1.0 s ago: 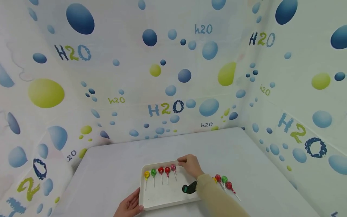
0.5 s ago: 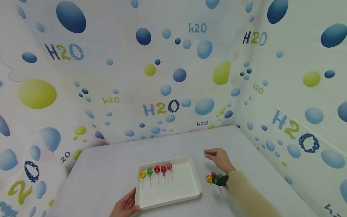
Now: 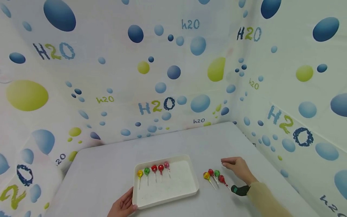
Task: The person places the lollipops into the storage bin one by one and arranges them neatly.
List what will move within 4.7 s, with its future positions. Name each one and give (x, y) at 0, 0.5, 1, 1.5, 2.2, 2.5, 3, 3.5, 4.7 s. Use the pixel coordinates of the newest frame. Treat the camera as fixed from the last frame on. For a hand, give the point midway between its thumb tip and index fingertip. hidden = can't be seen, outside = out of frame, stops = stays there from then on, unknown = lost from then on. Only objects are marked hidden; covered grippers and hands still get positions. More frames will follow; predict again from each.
red lollipop: (222, 180) (222, 180) (223, 180) (222, 168) (182, 161) (174, 162) (172, 165) stops
right hand: (218, 163) (217, 177) (217, 178) (217, 166) (177, 159) (169, 160) (167, 163) (166, 163) (195, 153)

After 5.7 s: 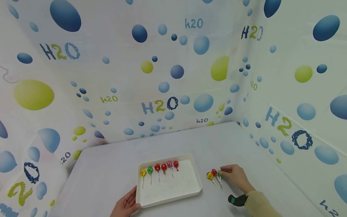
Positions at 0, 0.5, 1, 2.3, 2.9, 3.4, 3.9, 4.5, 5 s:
green lollipop: (220, 174) (220, 174) (222, 172) (153, 180) (146, 189) stops
right hand: (216, 171) (216, 172) (219, 169) (148, 177) (139, 186) stops

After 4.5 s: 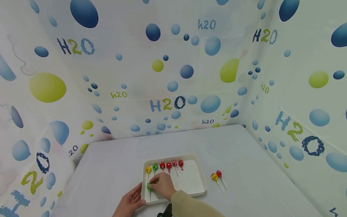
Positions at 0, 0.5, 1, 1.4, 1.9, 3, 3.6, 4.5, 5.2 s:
red lollipop: (219, 174) (219, 174) (219, 174) (219, 174) (219, 174) (219, 174) (219, 174) (220, 167) (185, 169)
right hand: (145, 185) (145, 185) (146, 185) (146, 187) (144, 191) (208, 157) (214, 170) (214, 165) (181, 168)

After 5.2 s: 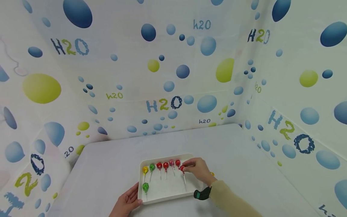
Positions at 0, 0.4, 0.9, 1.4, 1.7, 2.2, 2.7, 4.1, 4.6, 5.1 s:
red lollipop: (182, 169) (166, 178) (158, 183) (153, 185) stops
yellow lollipop: (213, 174) (213, 174) (213, 174) (213, 174) (213, 174) (213, 174) (213, 174) (211, 176) (211, 176) (206, 168)
right hand: (178, 168) (162, 176) (153, 182) (147, 184) (146, 185) (146, 184) (147, 182) (205, 172) (205, 174) (201, 165)

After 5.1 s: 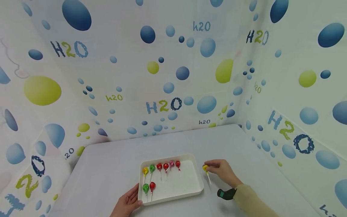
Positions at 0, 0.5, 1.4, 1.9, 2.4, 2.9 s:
yellow lollipop: (206, 168) (175, 175) (161, 185) stops
right hand: (201, 166) (170, 174) (156, 184) stops

